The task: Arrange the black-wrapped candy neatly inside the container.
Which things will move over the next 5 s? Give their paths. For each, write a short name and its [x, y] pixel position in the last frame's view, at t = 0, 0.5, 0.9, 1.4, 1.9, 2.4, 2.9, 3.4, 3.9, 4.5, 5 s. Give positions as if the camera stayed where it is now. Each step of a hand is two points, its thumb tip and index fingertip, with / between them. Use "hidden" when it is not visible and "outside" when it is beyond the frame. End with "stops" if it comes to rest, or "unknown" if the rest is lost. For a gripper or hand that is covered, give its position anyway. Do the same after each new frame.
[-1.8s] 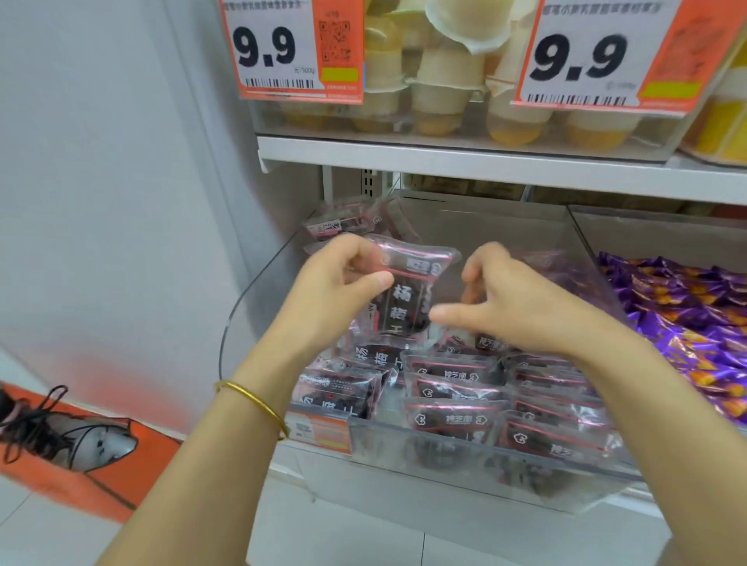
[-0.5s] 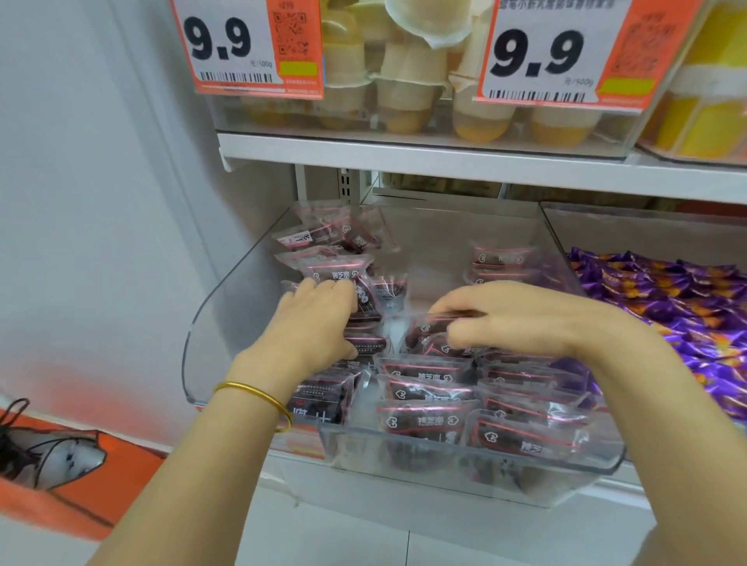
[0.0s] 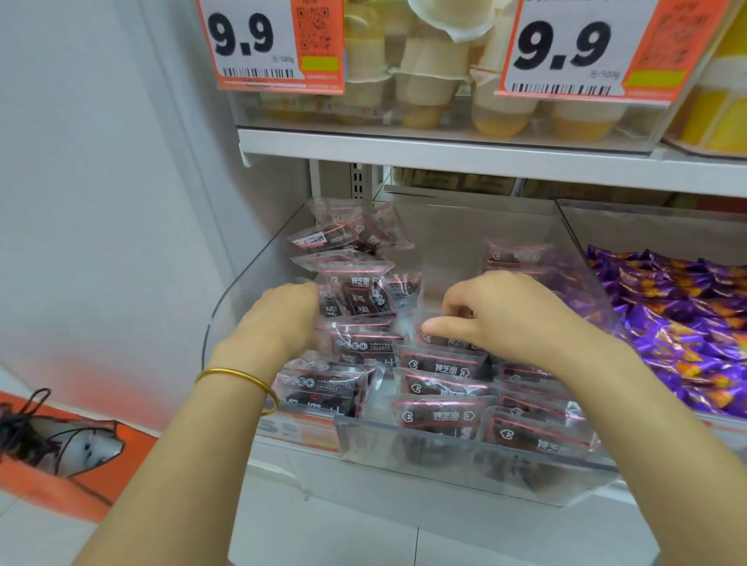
black candy packet: [441, 338] [448, 319] stops
black candy packet: [354, 292] [363, 325] [415, 229] [434, 302] [430, 293] [438, 304] stops
black candy packet: hidden hidden hidden hidden [359, 231] [364, 237] [344, 239] [410, 244] [446, 269] [443, 278] [451, 286]
left hand: [322, 339]/[310, 313] [356, 279]/[346, 281] [369, 175]/[371, 176] [459, 280]/[456, 280] [460, 269]/[439, 273] [370, 247]/[363, 223] [329, 191]/[317, 196] [364, 194]/[370, 200] [439, 241]/[440, 229] [435, 252]/[440, 245] [443, 254]/[458, 256]
right hand: [415, 319]/[450, 320] [427, 334]/[457, 333] [438, 342]/[440, 324] [445, 295]/[462, 249] [453, 303]/[467, 292] [452, 306]/[447, 304] [453, 308]/[448, 306] [458, 307]/[445, 306] [453, 294]/[450, 299] [461, 285]/[472, 276] [478, 271]/[454, 260]

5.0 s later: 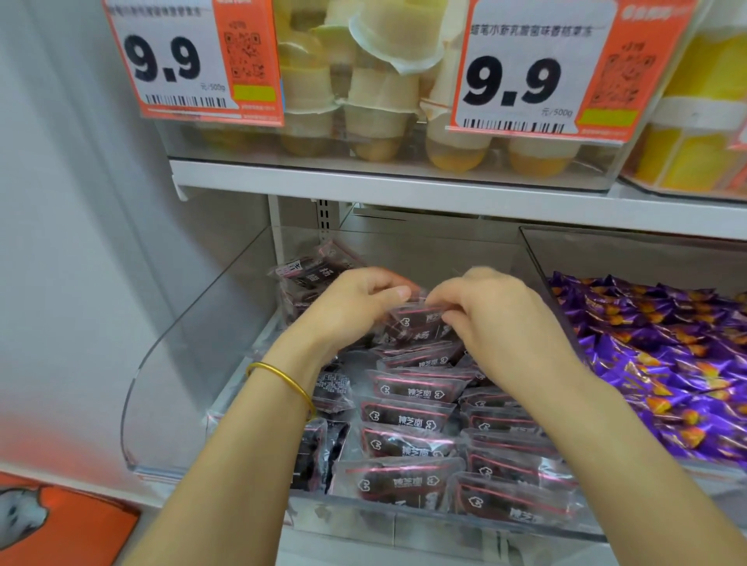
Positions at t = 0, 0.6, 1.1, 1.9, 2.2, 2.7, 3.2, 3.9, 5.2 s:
black candy packet: [315, 271] [337, 257] [399, 269] [413, 310] [401, 313] [403, 313] [399, 309] [435, 297] [419, 289]
left hand: [406, 288]/[422, 290] [335, 260]/[329, 227] [381, 245]/[384, 237] [386, 291]/[385, 256] [373, 277]/[387, 250] [377, 331]/[386, 320] [333, 316]/[364, 324] [425, 305]/[403, 272] [291, 338]/[304, 305]
right hand: [442, 308]/[417, 296] [424, 318]/[415, 310] [427, 309]/[430, 317] [448, 292]/[423, 286] [444, 304]/[414, 287] [432, 305]/[422, 304] [436, 308]/[413, 313] [493, 290]/[464, 274] [302, 394]/[333, 374]

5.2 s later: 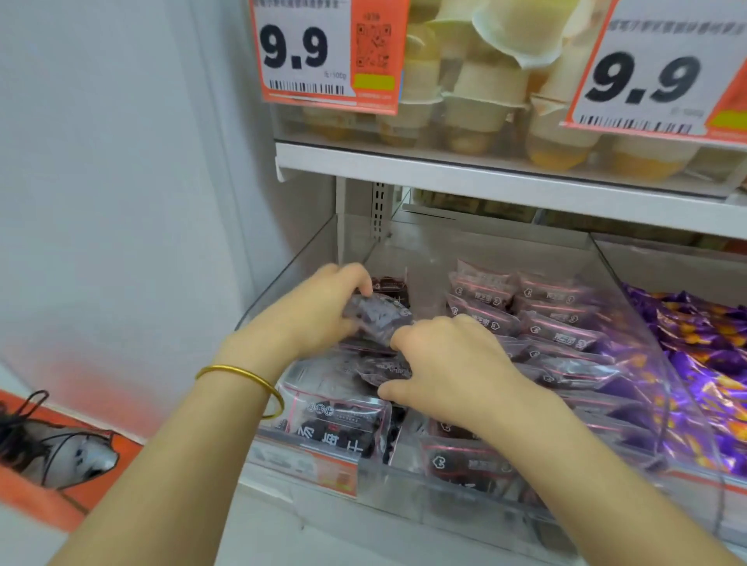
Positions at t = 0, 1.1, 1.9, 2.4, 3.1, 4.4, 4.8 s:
black candy packet: [378, 316] [394, 348] [386, 358] [388, 361] stops
black candy packet: [389, 289] [389, 289] [389, 289] [389, 289] [413, 280] [420, 276] [431, 276]
left hand: [357, 321]/[372, 292] [336, 255]/[351, 248] [347, 296]/[355, 287] [388, 295]/[390, 284] [378, 259]/[394, 262] [418, 286]/[409, 258] [418, 285]/[407, 251]
right hand: [373, 375]/[400, 360] [424, 306]/[425, 328] [431, 308]/[435, 326] [425, 315]/[432, 331] [408, 341]/[424, 321] stops

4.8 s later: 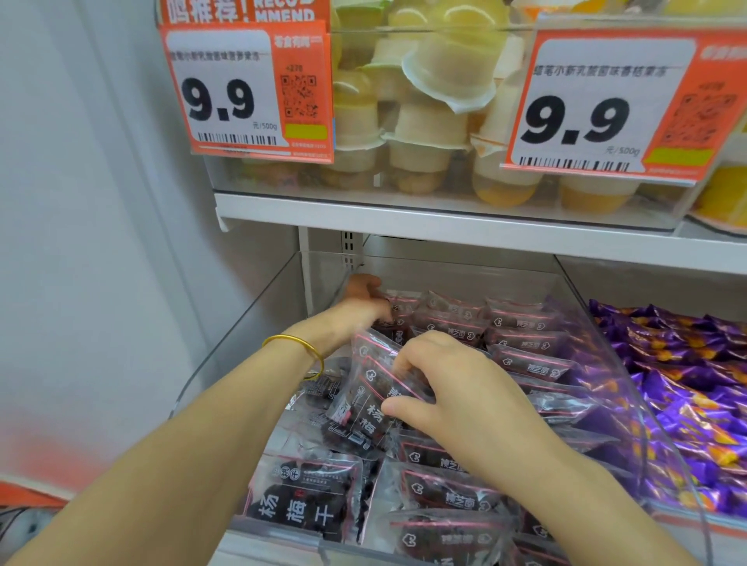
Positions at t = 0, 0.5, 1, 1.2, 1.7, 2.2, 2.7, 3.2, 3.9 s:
black candy packet: [368, 399] [378, 342] [379, 332] [377, 333] [375, 343] [376, 344] [379, 346] [375, 343] [376, 340]
black candy packet: [400, 309] hidden hidden hidden hidden hidden hidden [369, 314] [369, 314]
black candy packet: [320, 389] [320, 389] [320, 389] [320, 389] [343, 406] [336, 419] [351, 412] [351, 412] [369, 407]
left hand: [388, 319]/[376, 283] [367, 289]/[373, 313] [331, 294]/[352, 312] [338, 338]/[330, 343] [340, 423]/[342, 365] [319, 435]/[348, 352] [366, 412]/[348, 367] [379, 394]/[359, 345] [390, 387]/[364, 308]
right hand: [371, 389]/[388, 369] [404, 340]/[408, 328] [393, 313]/[397, 306] [390, 312]/[396, 306] [385, 318]/[391, 313] [385, 320]/[392, 313] [381, 330]/[392, 316] [381, 335]/[388, 318] [387, 328]/[383, 304]

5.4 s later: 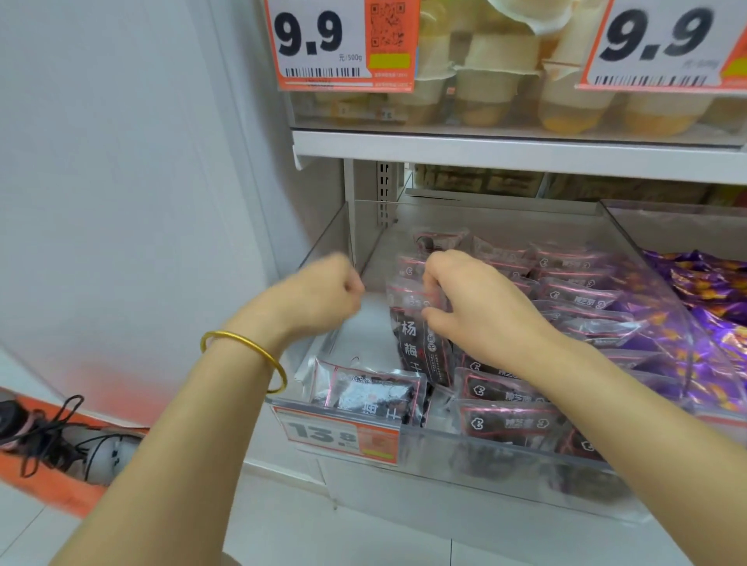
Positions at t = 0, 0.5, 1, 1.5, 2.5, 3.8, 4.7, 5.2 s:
black candy packet: [418, 338] [421, 337] [424, 320] [428, 330] stops
black candy packet: [369, 394] [369, 394] [392, 396] [391, 393] [410, 399] [414, 405] stops
left hand: [350, 296]/[367, 297] [361, 381]/[368, 334] [360, 402]/[395, 365] [394, 358]/[426, 331] [435, 358]/[404, 375] [417, 272]/[421, 287] [512, 263]/[506, 241] [526, 306]/[511, 275]
right hand: [423, 302]/[429, 289] [432, 302]/[437, 293] [446, 280]/[447, 275] [430, 318]/[434, 305] [474, 334]/[465, 322] [532, 277]/[508, 258] [628, 283]/[581, 260] [583, 318]/[575, 333]

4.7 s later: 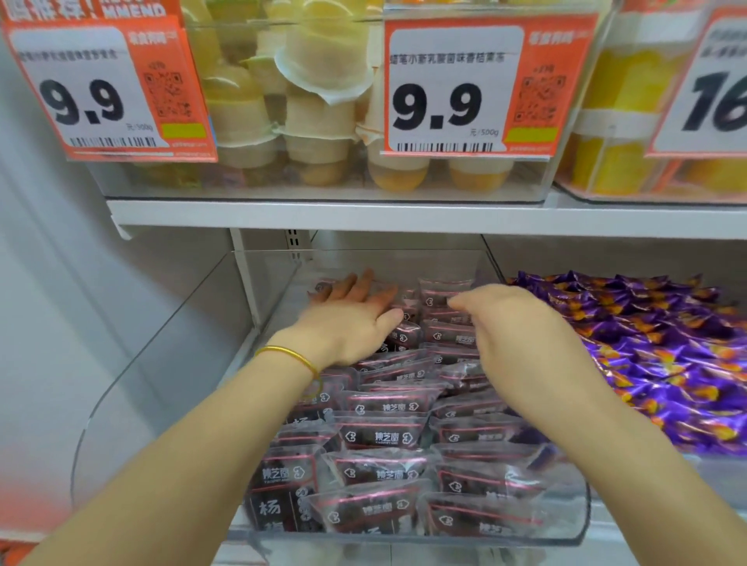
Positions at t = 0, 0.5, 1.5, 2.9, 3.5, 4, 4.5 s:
left hand: [398, 306]/[396, 281] [399, 359]/[393, 322] [311, 376]/[305, 323] [275, 328]/[293, 338] [288, 362]/[299, 346] [331, 336]/[341, 304] [335, 336]/[346, 297]
right hand: [491, 325]/[451, 303] [426, 383]/[442, 386] [300, 466]/[330, 430] [354, 349]/[344, 361] [342, 364]/[337, 369] [388, 361]/[386, 369] [381, 342]/[386, 347]

